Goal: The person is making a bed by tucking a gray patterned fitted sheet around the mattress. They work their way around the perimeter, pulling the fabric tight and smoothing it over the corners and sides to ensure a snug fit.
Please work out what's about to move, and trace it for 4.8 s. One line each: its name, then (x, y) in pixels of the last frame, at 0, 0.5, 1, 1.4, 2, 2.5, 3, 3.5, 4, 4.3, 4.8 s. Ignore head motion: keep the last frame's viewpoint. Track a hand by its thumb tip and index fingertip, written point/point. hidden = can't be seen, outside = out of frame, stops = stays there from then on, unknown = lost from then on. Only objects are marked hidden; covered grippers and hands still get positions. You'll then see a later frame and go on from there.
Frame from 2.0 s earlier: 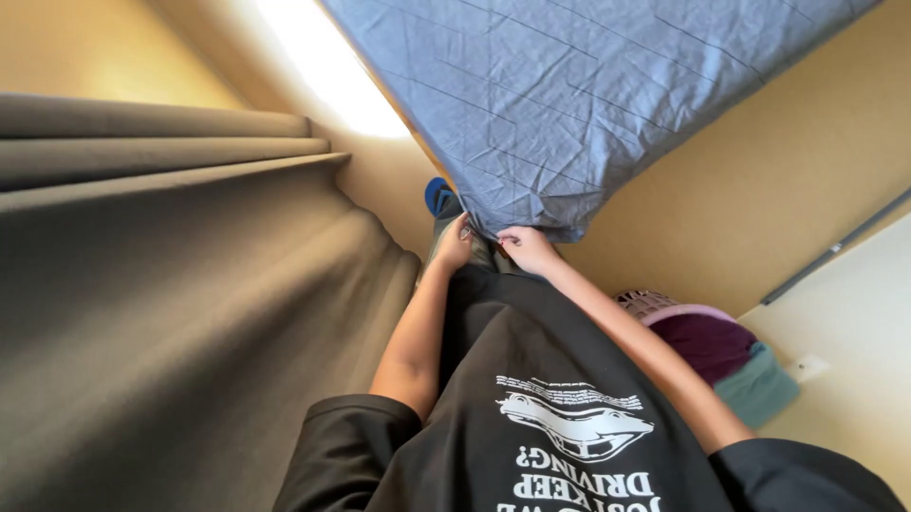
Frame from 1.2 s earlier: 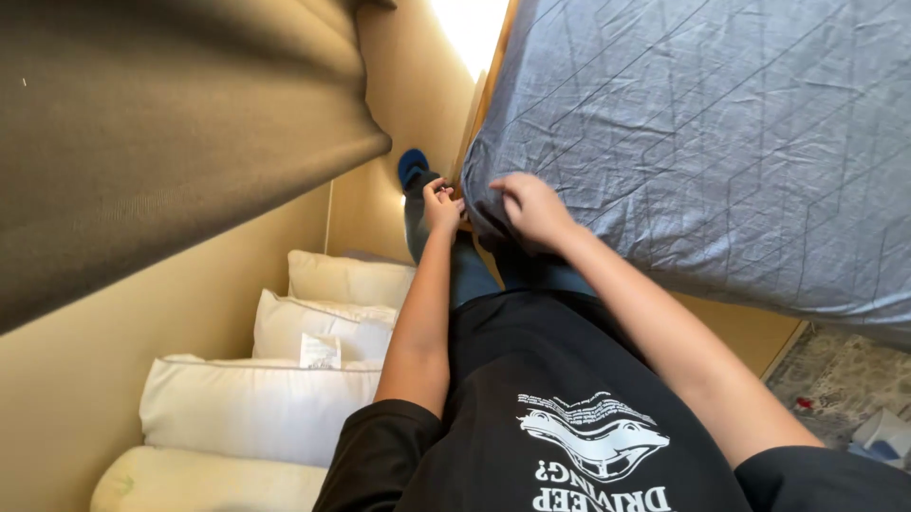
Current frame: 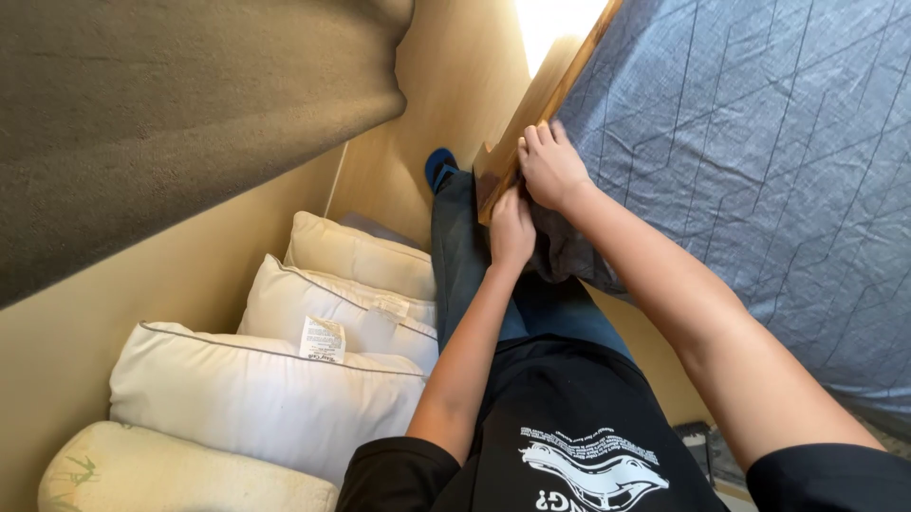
gray patterned fitted sheet: (747, 164) (753, 157) (742, 160) (751, 161) (753, 172) (750, 200) (728, 218) (744, 232) (782, 227) (796, 218) (853, 225)
left hand: (523, 201)/(519, 182) (525, 192)/(520, 182) (529, 210)/(521, 191) (535, 224)/(522, 213) (531, 225)/(518, 213) (526, 229)/(515, 230) (514, 236)/(502, 240) (578, 250)/(557, 250) (564, 256)/(548, 258) (552, 241)/(532, 238) (641, 291)/(625, 294)
right hand: (523, 168)/(527, 149) (527, 185)/(540, 158) (521, 186)/(532, 146) (508, 216)/(514, 196) (516, 229)/(517, 220) (576, 273)/(572, 270) (591, 275)/(587, 274) (624, 274)/(623, 268) (643, 284)/(626, 290) (638, 282)/(620, 290) (753, 320)/(725, 325)

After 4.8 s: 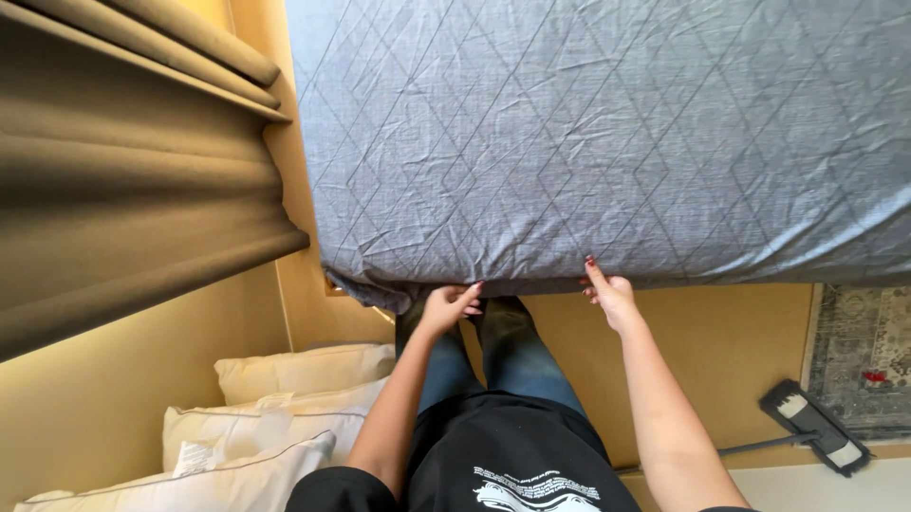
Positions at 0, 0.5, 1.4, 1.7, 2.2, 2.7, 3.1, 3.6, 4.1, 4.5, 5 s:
gray patterned fitted sheet: (598, 142) (613, 128) (586, 127) (603, 137) (714, 149) (728, 115) (712, 116) (738, 134) (772, 123) (813, 105) (859, 130)
left hand: (476, 288)/(476, 298) (500, 276)/(505, 285) (505, 287)/(508, 292) (574, 302)/(568, 304) (676, 272)/(666, 285) (664, 279)/(666, 296) (709, 288)/(705, 296) (840, 263)/(811, 280) (841, 251)/(824, 270) (874, 270)/(868, 292) outside
right hand: (597, 260)/(589, 277) (584, 270)/(575, 291) (604, 269)/(589, 279) (719, 271)/(674, 276) (735, 259)/(714, 278) (716, 276)/(702, 298) (818, 271)/(771, 283) outside outside outside outside

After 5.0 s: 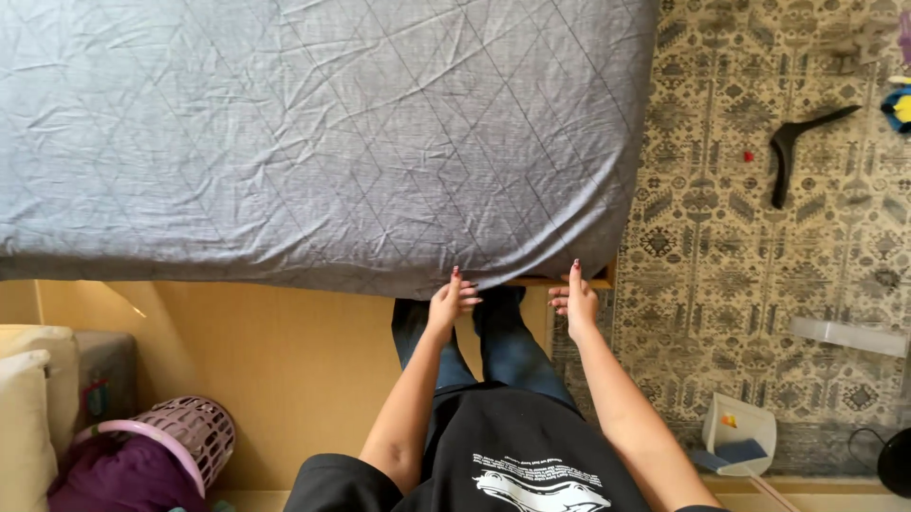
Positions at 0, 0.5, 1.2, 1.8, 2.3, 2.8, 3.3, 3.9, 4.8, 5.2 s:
gray patterned fitted sheet: (327, 142) (346, 144) (342, 146) (352, 176) (360, 178) (373, 173) (390, 180) (381, 176) (403, 150) (398, 139)
left hand: (451, 273)/(464, 284) (496, 266)/(503, 278) (494, 277)/(495, 289) (427, 290)/(417, 303) (427, 304)/(421, 315) (416, 301)/(427, 299) (412, 275)/(430, 262) (446, 292)/(438, 292) (510, 302)/(507, 300) (517, 307)/(504, 318)
right hand: (572, 267)/(560, 279) (587, 259)/(572, 273) (584, 274)/(572, 290) (562, 283)/(554, 284) (552, 289)/(545, 292) (588, 283)/(597, 280) (595, 271)/(578, 264) (570, 303)/(565, 299) (625, 261)/(622, 254) (612, 225)/(600, 245)

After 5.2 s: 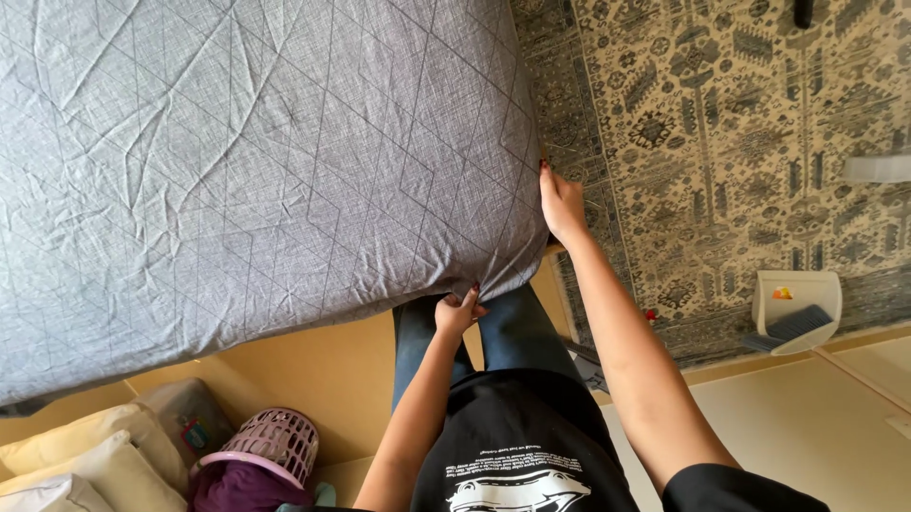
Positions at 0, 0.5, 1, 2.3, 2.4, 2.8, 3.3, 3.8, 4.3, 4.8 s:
gray patterned fitted sheet: (263, 171) (269, 173) (274, 195) (286, 212) (292, 212) (303, 210) (310, 211) (307, 213) (294, 222) (285, 228)
left hand: (476, 287)/(466, 302) (476, 282)/(473, 294) (424, 284)/(426, 282) (397, 289)/(408, 279) (406, 281)/(415, 273) (398, 282)/(413, 271) (386, 279)/(401, 263) (416, 288)/(415, 286) (408, 301)/(416, 294) (402, 294)/(409, 293)
right hand: (544, 170)/(542, 195) (546, 179)/(537, 183) (516, 260)/(543, 244) (532, 235)/(541, 224) (535, 229)/(544, 223) (555, 218)/(569, 220) (533, 240)/(537, 233) (538, 253)/(537, 246) (504, 265)/(499, 261) (494, 255)/(497, 248)

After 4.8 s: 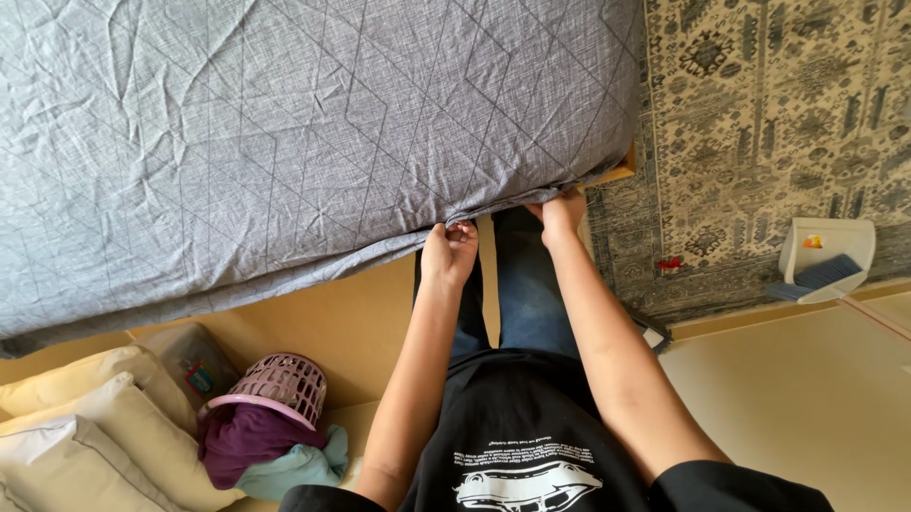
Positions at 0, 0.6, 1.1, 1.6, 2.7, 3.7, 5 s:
gray patterned fitted sheet: (306, 139) (309, 146) (294, 138) (293, 144) (293, 148) (320, 115) (336, 113)
left hand: (438, 222)/(447, 221) (434, 213)/(440, 212) (443, 212)/(438, 206) (433, 198)/(425, 190) (417, 241)/(436, 229) (367, 226)/(382, 191) (353, 215)/(370, 183)
right hand: (544, 178)/(546, 172) (546, 183)/(535, 179) (540, 179)/(521, 175) (543, 183)/(524, 182) (533, 183)/(532, 171) (583, 167)/(560, 149) (607, 112)/(574, 111)

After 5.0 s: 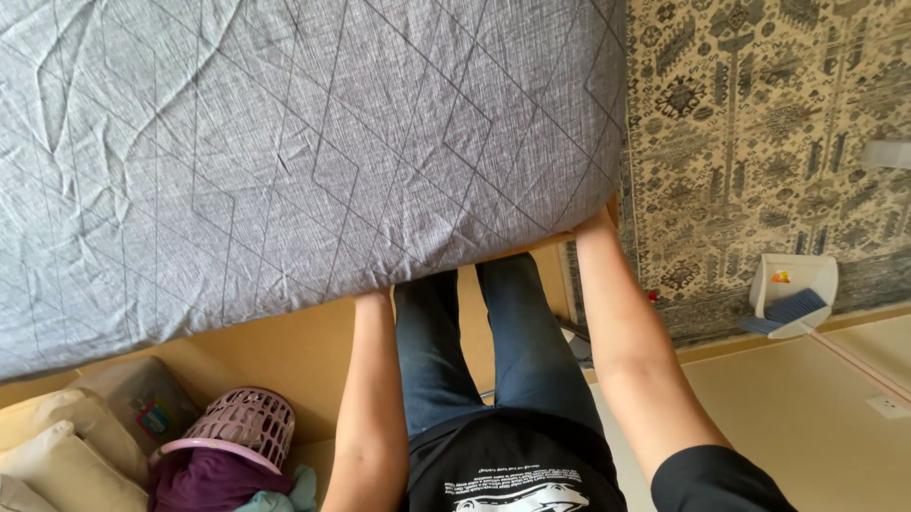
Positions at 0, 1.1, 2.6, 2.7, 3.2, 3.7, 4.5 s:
gray patterned fitted sheet: (306, 154) (251, 197) (267, 185) (275, 185) (284, 199) (263, 224) (232, 245)
left hand: (324, 260)/(343, 226) (175, 316)/(218, 260) (227, 303)/(247, 270) (228, 299)/(248, 268) (230, 287)/(250, 257) (258, 280)/(278, 259) (220, 279)/(244, 248)
right hand: (591, 160)/(557, 155) (481, 218)/(451, 195) (428, 239)/(405, 217) (434, 232)/(411, 209) (431, 224)/(409, 205) (408, 227)/(386, 211) (407, 221)/(376, 199)

